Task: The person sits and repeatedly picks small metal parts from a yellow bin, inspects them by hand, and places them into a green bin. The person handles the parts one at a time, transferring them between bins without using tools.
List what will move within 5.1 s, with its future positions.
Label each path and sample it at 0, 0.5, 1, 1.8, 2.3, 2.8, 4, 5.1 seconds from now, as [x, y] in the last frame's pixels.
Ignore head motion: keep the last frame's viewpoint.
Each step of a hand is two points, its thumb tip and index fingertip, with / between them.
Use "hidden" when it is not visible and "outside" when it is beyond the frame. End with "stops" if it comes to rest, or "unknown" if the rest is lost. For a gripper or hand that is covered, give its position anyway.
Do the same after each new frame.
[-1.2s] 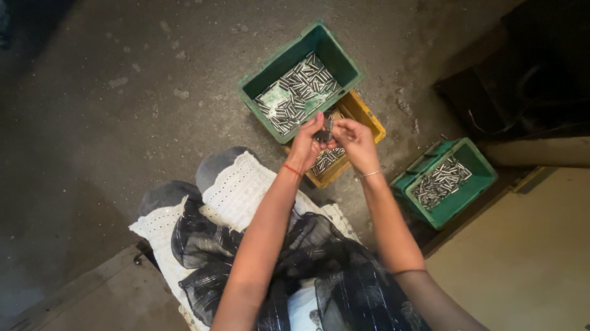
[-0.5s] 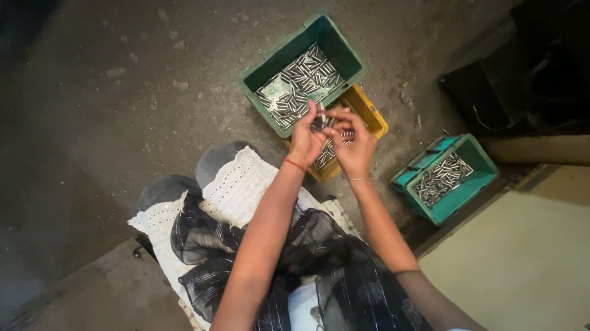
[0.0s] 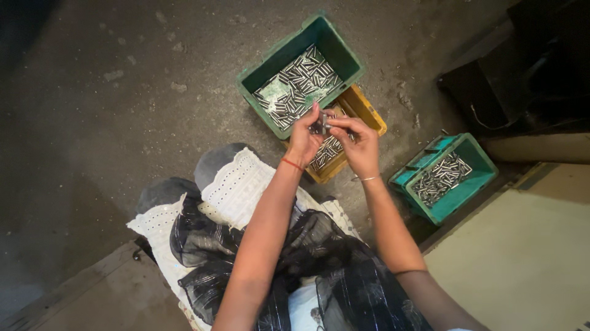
small dark metal gauge block: [320, 124] [319, 125] [314, 122] [307, 117] [313, 120] [319, 121] [322, 118] [328, 119]
small shiny steel pin: [328, 126] [332, 135] [323, 126] [339, 132] [330, 122] [331, 120] [337, 123] [337, 124]
left hand: [312, 105]/[326, 110] [310, 106]/[322, 111] [305, 104]/[329, 112] [295, 98]/[314, 102] [305, 98]/[329, 105] [312, 103]/[320, 108] [314, 104]/[327, 108] [317, 103]/[329, 103]

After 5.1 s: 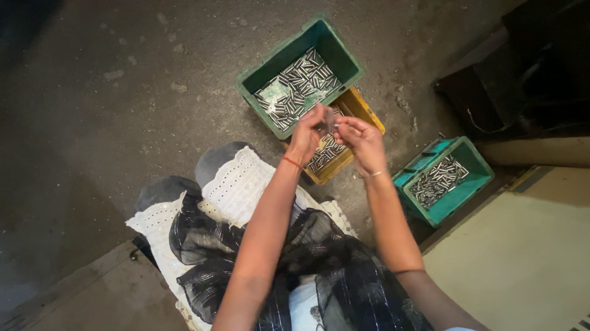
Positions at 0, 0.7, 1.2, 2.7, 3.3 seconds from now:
small dark metal gauge block: [327, 121] [329, 119] [335, 130] [297, 141] [295, 137]
left hand: [317, 105]/[328, 106] [324, 110]/[335, 109] [333, 114]/[340, 121] [278, 133]/[290, 136] [277, 129]/[287, 127]
right hand: [341, 127]/[339, 121] [343, 125]/[342, 115] [345, 135]/[344, 130] [329, 154]/[332, 152] [322, 153]/[332, 153]

